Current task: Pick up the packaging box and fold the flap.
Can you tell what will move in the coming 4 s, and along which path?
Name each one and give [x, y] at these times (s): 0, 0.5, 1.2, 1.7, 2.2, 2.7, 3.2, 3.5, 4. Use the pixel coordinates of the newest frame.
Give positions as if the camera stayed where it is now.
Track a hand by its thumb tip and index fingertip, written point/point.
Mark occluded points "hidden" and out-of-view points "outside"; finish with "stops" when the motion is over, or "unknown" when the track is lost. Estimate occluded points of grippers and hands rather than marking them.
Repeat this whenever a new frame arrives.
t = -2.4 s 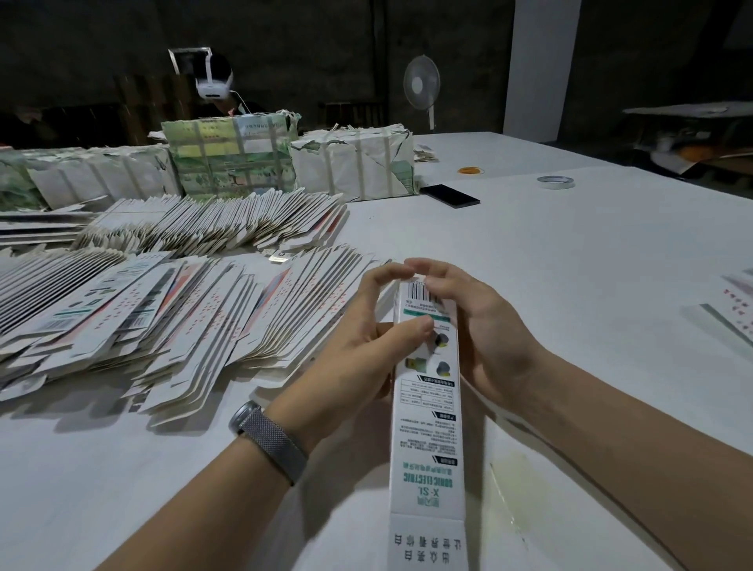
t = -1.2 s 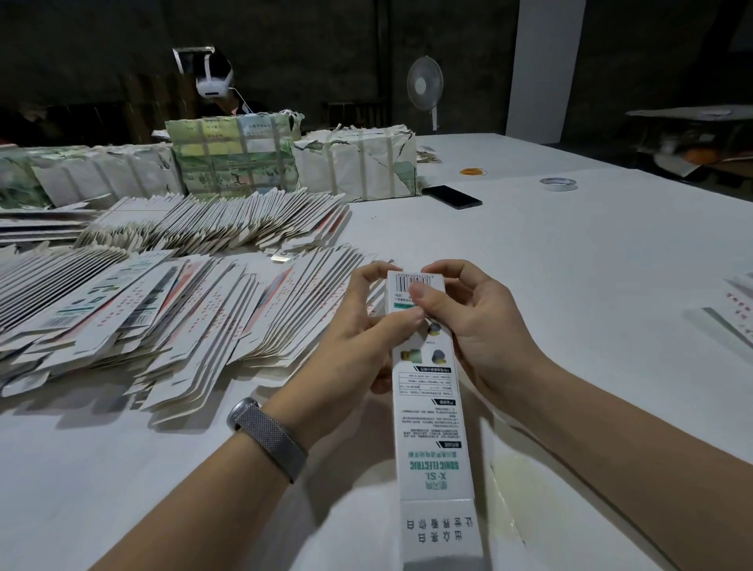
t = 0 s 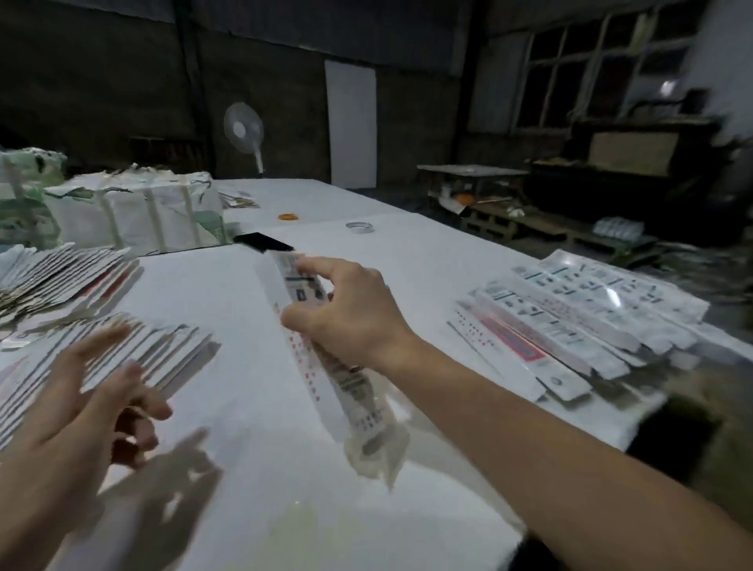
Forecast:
white toothbrush packaging box: [327, 351] [550, 315] [541, 331] hidden hidden hidden hidden hidden hidden
white toothbrush packaging box: hidden hidden hidden outside [27, 394] [138, 348] [149, 379] [152, 378] [169, 368]
right hand: [284, 314]/[281, 264] [541, 288]/[548, 301] [236, 336]/[223, 331] [171, 377]/[150, 383] [166, 372]/[148, 373] [143, 335]/[160, 285] [128, 367]/[148, 327] [132, 370]/[151, 336] [149, 359]/[159, 320]

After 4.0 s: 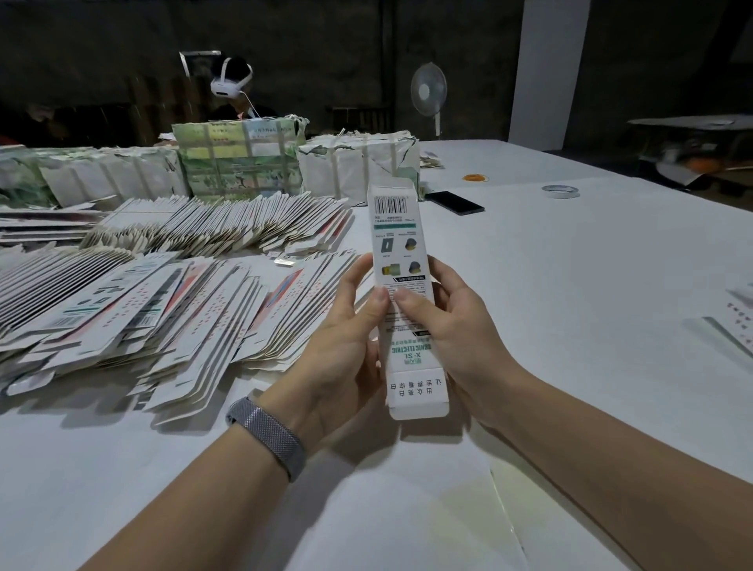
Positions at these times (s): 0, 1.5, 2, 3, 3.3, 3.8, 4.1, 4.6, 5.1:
white toothbrush packaging box: [407, 300] [417, 338] [419, 369] [421, 380] [421, 387] [430, 390] [438, 395] [439, 406] [440, 414]
left hand: [392, 290]/[388, 253] [402, 300]/[367, 230] [384, 283]/[391, 253] [392, 289]/[403, 264] [390, 292]/[381, 257] [395, 295]/[396, 268] [405, 299]/[404, 268] [408, 301]/[413, 272] [409, 308]/[416, 289]
right hand: [394, 289]/[399, 257] [420, 274]/[419, 224] [411, 298]/[408, 247] [423, 284]/[425, 254] [416, 289]/[413, 260] [416, 282]/[410, 256] [430, 263]/[423, 272] [424, 269]/[420, 280] [416, 278]/[422, 291]

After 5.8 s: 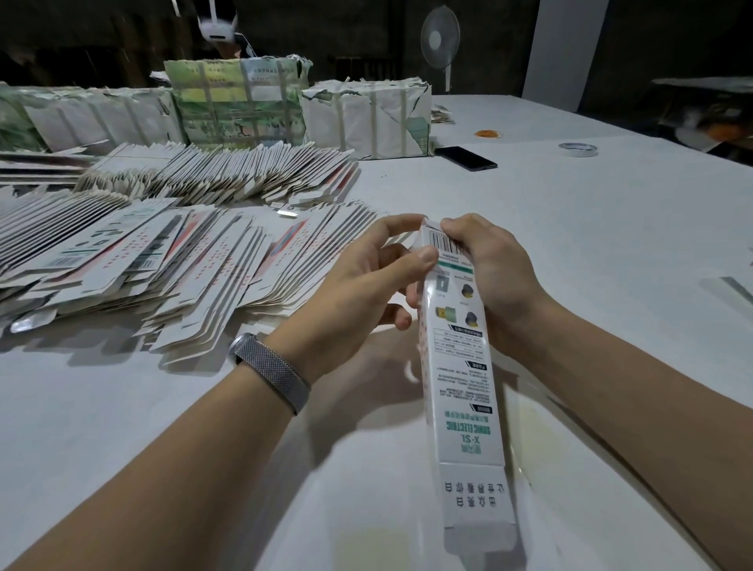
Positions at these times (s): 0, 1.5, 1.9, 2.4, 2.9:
white toothbrush packaging box: [460, 367] [458, 388] [463, 395] [454, 368] [435, 352]
left hand: [433, 257]/[433, 228] [430, 273]/[443, 231] [435, 286]/[446, 249] [419, 255]/[427, 236] [400, 237]/[410, 221]
right hand: [444, 221]/[438, 240] [437, 241]/[453, 251] [440, 251]/[459, 257] [446, 219]/[430, 230] [436, 228]/[439, 212]

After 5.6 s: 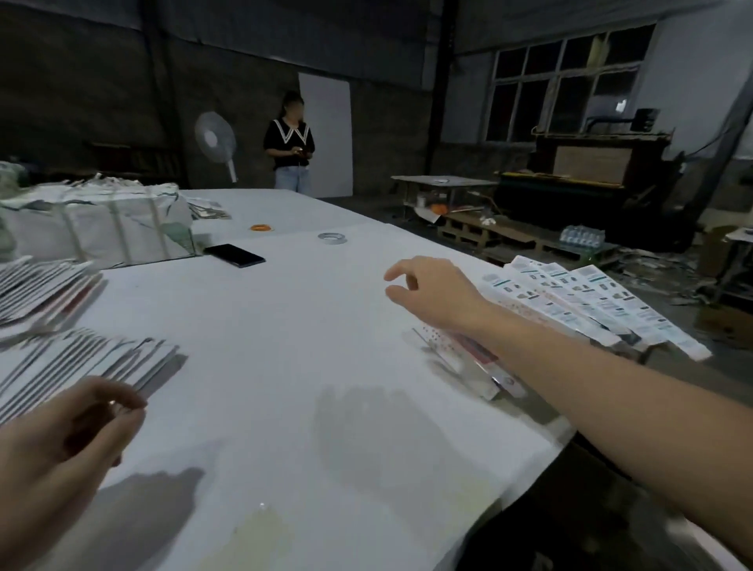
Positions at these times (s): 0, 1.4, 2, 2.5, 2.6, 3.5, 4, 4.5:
white toothbrush packaging box: hidden outside outside [24, 380] [32, 343] [92, 368] [91, 382] [103, 387]
left hand: [129, 425]/[146, 436] [80, 439]/[33, 386] [58, 410]/[54, 418] outside/[16, 347] outside/[18, 333] [45, 365]/[99, 340] [33, 365]/[128, 354] [62, 366]/[106, 342]
right hand: [387, 285]/[383, 277] [137, 392]/[116, 405] [137, 394]/[114, 407] [136, 392]/[115, 403] [127, 384]/[120, 388] [106, 387]/[116, 339] [94, 391]/[126, 342] [110, 382]/[137, 338]

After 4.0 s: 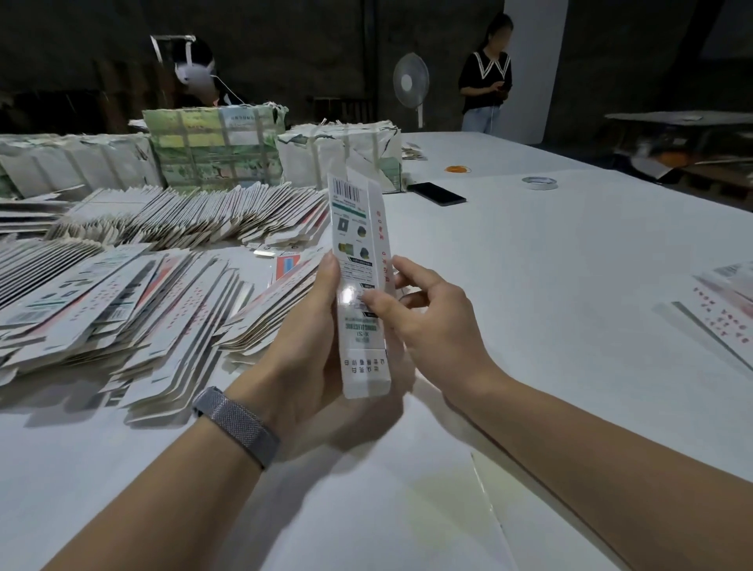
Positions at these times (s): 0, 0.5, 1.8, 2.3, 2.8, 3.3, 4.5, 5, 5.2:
white toothbrush packaging box: [361, 280] [368, 287] [379, 293] [403, 338] [399, 364] [395, 392] [395, 395] [395, 398] [406, 403]
left hand: [331, 255]/[388, 263] [348, 261]/[372, 249] [353, 265]/[361, 260] [356, 262]/[372, 272] [352, 266]/[365, 253] [368, 275]/[388, 269] [365, 279]/[377, 278] [369, 278]/[384, 270] [377, 283]/[390, 275]
right hand: [365, 289]/[383, 252] [375, 284]/[390, 251] [392, 269]/[386, 242] [396, 275]/[397, 224] [391, 301]/[381, 249] [408, 271]/[414, 280] [390, 275]/[396, 266] [393, 274]/[391, 270] [394, 273]/[396, 278]

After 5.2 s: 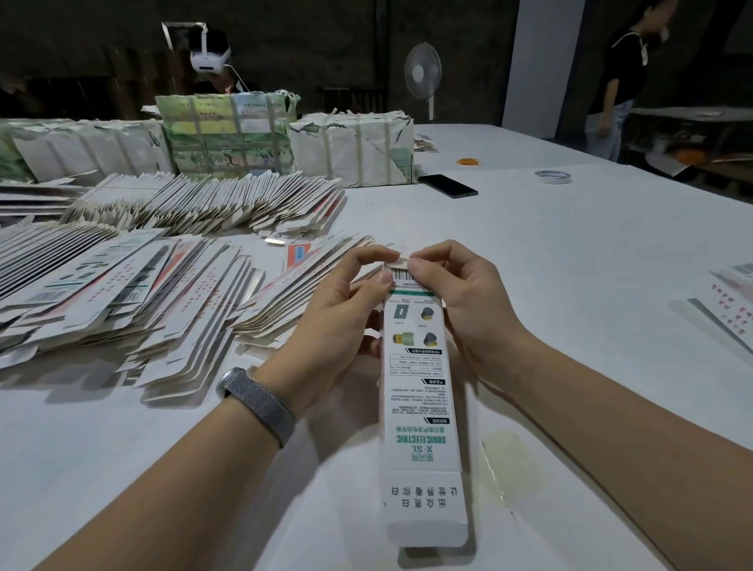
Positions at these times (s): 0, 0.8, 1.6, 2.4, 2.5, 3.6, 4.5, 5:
white toothbrush packaging box: [418, 391] [420, 396] [428, 406] [425, 384] [425, 379] [423, 361] [726, 387] outside
left hand: [391, 271]/[404, 263] [394, 281]/[409, 269] [404, 293]/[417, 265] [391, 271]/[395, 260] [388, 269]/[393, 259] [379, 257]/[373, 249] [376, 244]/[369, 226] unknown
right hand: [408, 261]/[411, 266] [408, 272]/[405, 274] [422, 275]/[414, 277] [429, 258]/[417, 250] [426, 258]/[419, 247] [370, 296]/[374, 277] [654, 358]/[636, 297] outside

